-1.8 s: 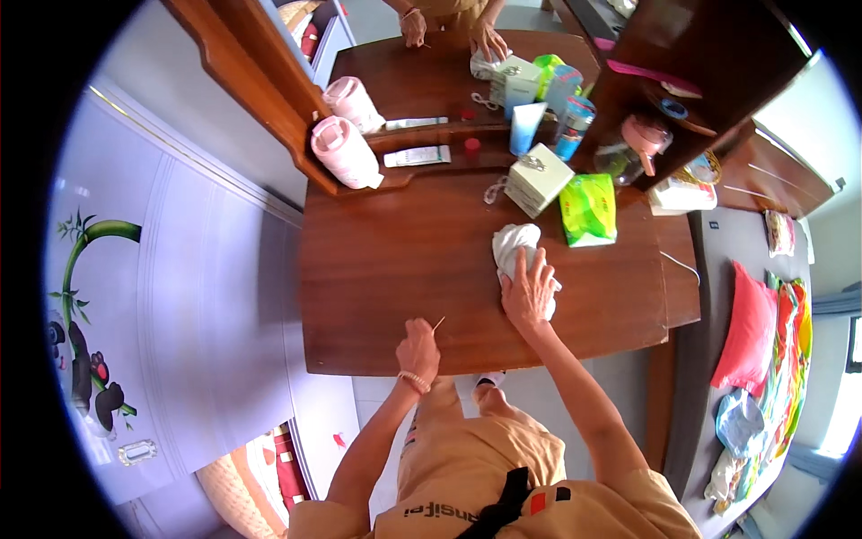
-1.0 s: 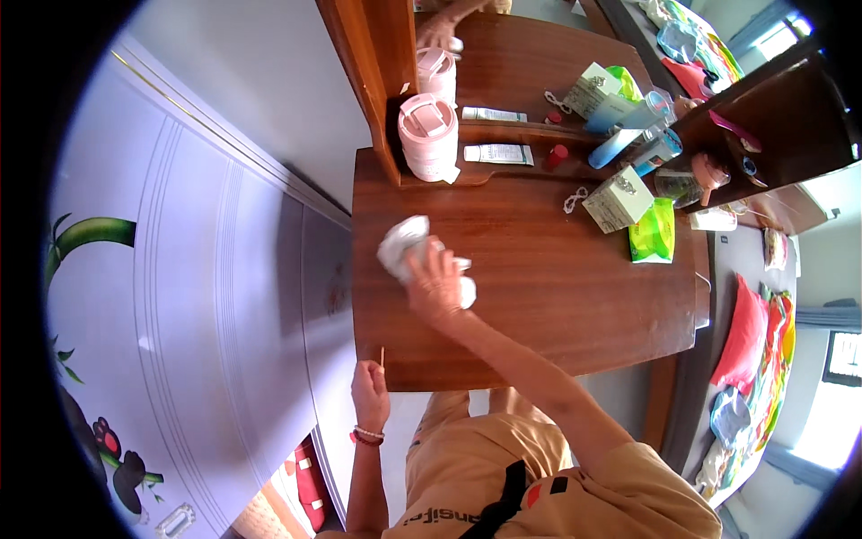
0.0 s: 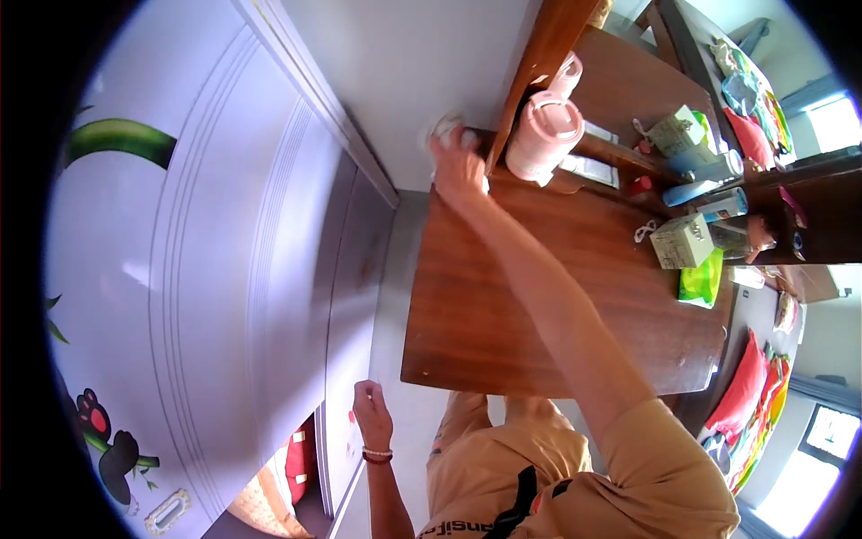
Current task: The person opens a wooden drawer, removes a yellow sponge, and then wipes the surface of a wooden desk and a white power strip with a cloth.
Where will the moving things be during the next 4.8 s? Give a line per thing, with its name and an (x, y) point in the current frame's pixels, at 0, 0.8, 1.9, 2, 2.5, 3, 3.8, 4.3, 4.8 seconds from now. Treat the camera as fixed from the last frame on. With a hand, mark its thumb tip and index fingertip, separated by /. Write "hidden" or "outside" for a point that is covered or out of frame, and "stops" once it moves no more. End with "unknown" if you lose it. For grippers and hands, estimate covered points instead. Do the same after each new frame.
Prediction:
white cleaning cloth: (451, 146) (659, 322) (684, 328) (703, 329) (740, 304) (741, 303) (739, 305) (724, 235) (743, 284)
wooden toothpick: hidden (579, 273) hidden hidden (652, 295) stops
green tissue pack: (700, 279) (700, 279) (700, 279) (700, 279) (719, 233) (731, 238) (672, 293) (695, 296) (689, 301)
left hand: (375, 388)/(376, 390) (560, 277)/(553, 277) (638, 273)/(637, 265) (690, 270)/(686, 262) (726, 252)/(717, 244) (731, 279)/(739, 266) (678, 334)/(680, 331) (697, 317)/(709, 299) (690, 308)/(701, 296)
right hand: (444, 166)/(435, 136) (649, 352)/(657, 330) (675, 356)/(681, 338) (692, 357)/(703, 337) (730, 317)/(741, 301) (731, 317)/(742, 302) (732, 305)/(742, 290) (720, 243)/(724, 221) (738, 293)/(752, 275)

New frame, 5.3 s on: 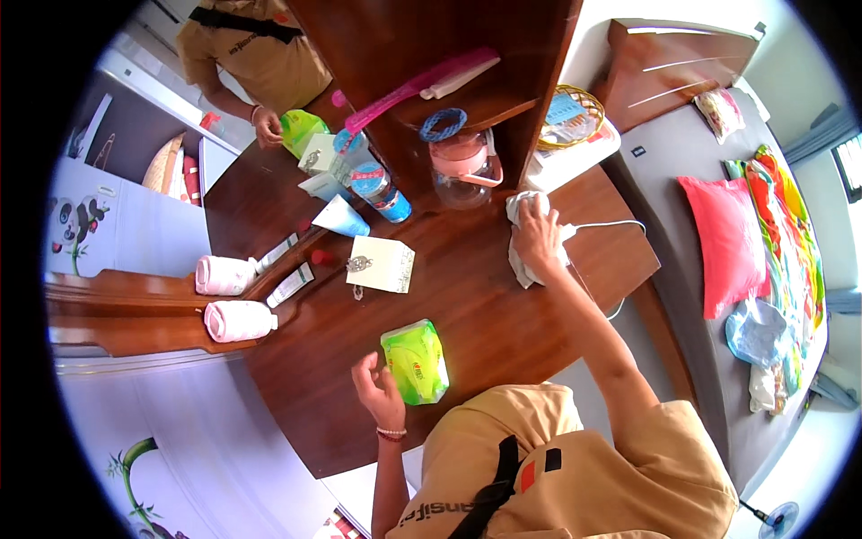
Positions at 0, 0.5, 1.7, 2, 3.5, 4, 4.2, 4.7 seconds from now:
white cleaning cloth: (532, 229) (451, 251) (479, 281) (432, 275) (524, 350) (517, 349) (478, 334) (474, 338)
green tissue pack: (415, 362) (415, 362) (415, 362) (415, 362) (415, 362) (415, 362) (415, 362) (422, 386)
cream printed box: (380, 264) (376, 269) (316, 382) (313, 382) (424, 272) stops
small bead bracelet: (358, 291) (358, 291) (358, 291) (358, 291) (358, 291) (345, 329) (350, 381) (379, 395)
left hand: (383, 374)/(377, 359) (403, 284)/(342, 263) (326, 395)/(282, 389) (321, 394)/(279, 391) (360, 314)/(346, 306) (349, 327)/(345, 330) (353, 382)/(350, 375) (445, 401)/(400, 387)
right hand: (518, 228)/(525, 202) (436, 266)/(437, 236) (479, 293)/(460, 270) (424, 289)/(409, 267) (528, 370)/(510, 348) (516, 367)/(498, 344) (475, 349)/(456, 328) (468, 347)/(450, 330)

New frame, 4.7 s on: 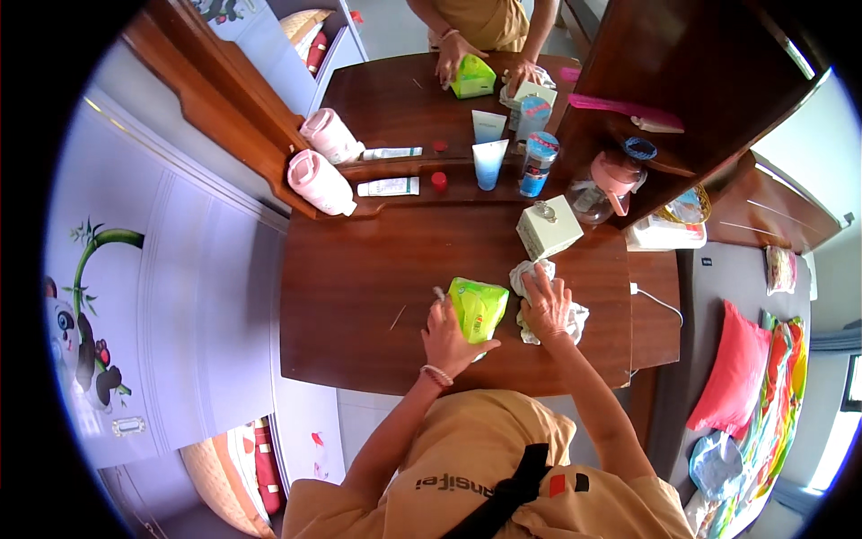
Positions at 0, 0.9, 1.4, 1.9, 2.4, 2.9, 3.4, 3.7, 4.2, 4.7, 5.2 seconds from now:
white cleaning cloth: (541, 296) (461, 223) (512, 336) (640, 295) (593, 324) (506, 344) (434, 337) (498, 341) (609, 330) (651, 315) (645, 317)
green tissue pack: (477, 310) (332, 327) (424, 275) (527, 245) (554, 253) (563, 261) stops
small bead bracelet: (439, 294) hidden hidden hidden hidden (543, 211) (534, 211) stops
left hand: (488, 337)/(454, 301) (321, 342)/(320, 335) (406, 284)/(406, 277) (509, 255)/(508, 246) (528, 237)/(535, 230) (525, 242)/(544, 234) (412, 266)/(423, 255) (383, 287)/(392, 276) (409, 304)/(417, 296) (570, 312)/(579, 300) (589, 310)/(592, 289)
right hand: (529, 302)/(527, 277) (443, 222)/(446, 202) (503, 350)/(494, 333) (630, 297)/(644, 279) (580, 322)/(597, 307) (491, 335)/(508, 321) (405, 332)/(411, 321) (481, 336)/(493, 322) (609, 322)/(621, 311) (659, 301)/(669, 291) (640, 314)/(657, 298)

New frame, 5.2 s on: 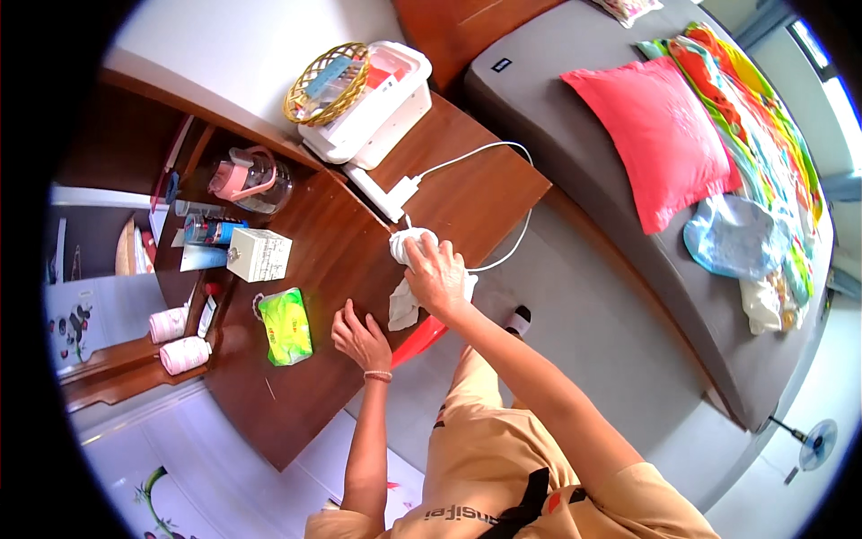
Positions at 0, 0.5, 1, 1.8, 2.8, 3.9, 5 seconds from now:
white cleaning cloth: (420, 269) (421, 280) (455, 297) (407, 210) (407, 208) (513, 253) (505, 220)
white storage box with wicker basket: (366, 102) (366, 102) (366, 102) (366, 102) (366, 102) (366, 102) (385, 120)
left hand: (367, 315)/(349, 301) (373, 328)/(352, 311) (373, 333)/(353, 319) (387, 354)/(368, 341) unknown
right hand: (414, 271)/(411, 242) (425, 276)/(418, 247) (455, 274)/(446, 266) (389, 210)/(383, 202) (407, 213)/(388, 196) (516, 250)/(498, 236) (419, 67)/(428, 86)

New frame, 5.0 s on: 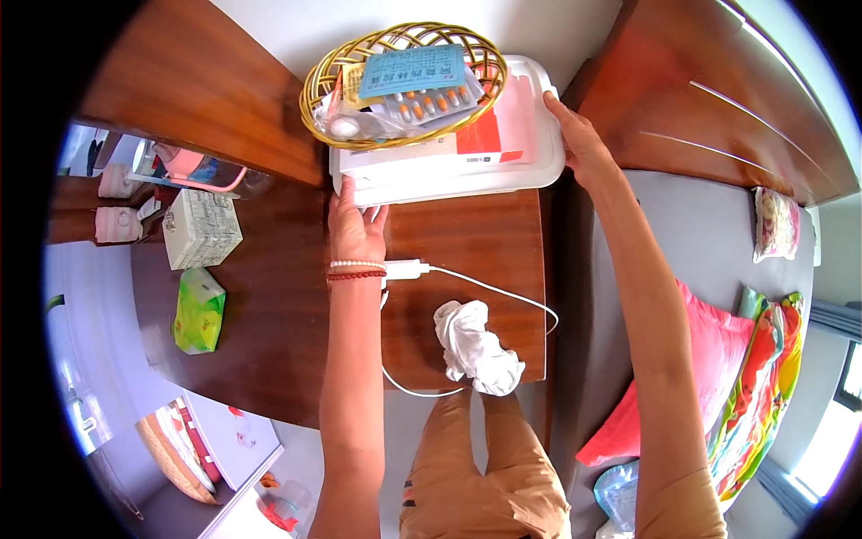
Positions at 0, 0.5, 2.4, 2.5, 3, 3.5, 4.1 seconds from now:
white storage box with wicker basket: (444, 128) (453, 167) (709, 244) (699, 232) stops
white power strip with charger: (377, 245) (377, 245) (377, 245) (377, 245) (373, 216) (375, 193) (309, 171)
left hand: (346, 173)/(351, 176) (361, 216)/(363, 209) (573, 278)/(555, 258) (537, 277)/(516, 257) (383, 250)/(355, 250) (383, 209)/(353, 214) (311, 212)/(288, 212)
right hand: (548, 94)/(536, 119) (567, 146)/(560, 161) (772, 292)/(770, 283) (774, 293)/(773, 284) (501, 370)/(503, 358) (546, 375)/(547, 368) (571, 296)/(571, 289)

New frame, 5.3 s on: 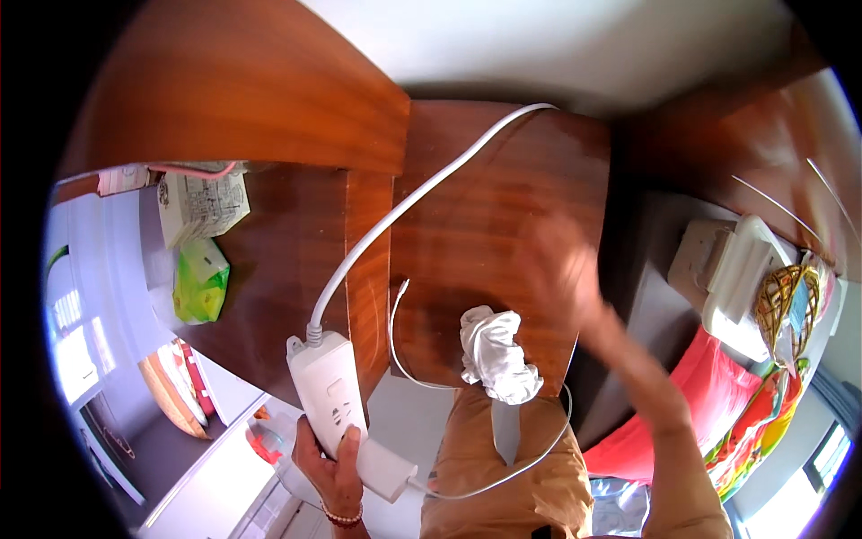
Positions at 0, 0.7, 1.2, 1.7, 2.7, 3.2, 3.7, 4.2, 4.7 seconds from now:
white cleaning cloth: (497, 354) (494, 339) (544, 272) (486, 163) (466, 126) (436, 175) (472, 178) (446, 291) (594, 139)
white power strip with charger: (329, 393) (321, 376) (342, 399) (390, 426) (347, 381) (343, 361) (335, 331) (348, 318) (427, 242)
left hand: (349, 429)/(326, 415) (330, 416)/(314, 386) (344, 439)/(330, 402) (387, 460)/(362, 427) (361, 431)/(340, 396) (356, 410)/(340, 380) (345, 384)/(329, 357) (354, 370)/(338, 344) (420, 282)/(398, 279)
right hand: (521, 258)/(522, 242) (501, 371)/(486, 354) (529, 331)/(537, 254) (483, 200)/(482, 163) (447, 153)/(448, 115) (426, 212)/(412, 181) (485, 214)/(466, 172) (431, 323)/(417, 307) (594, 148)/(591, 112)

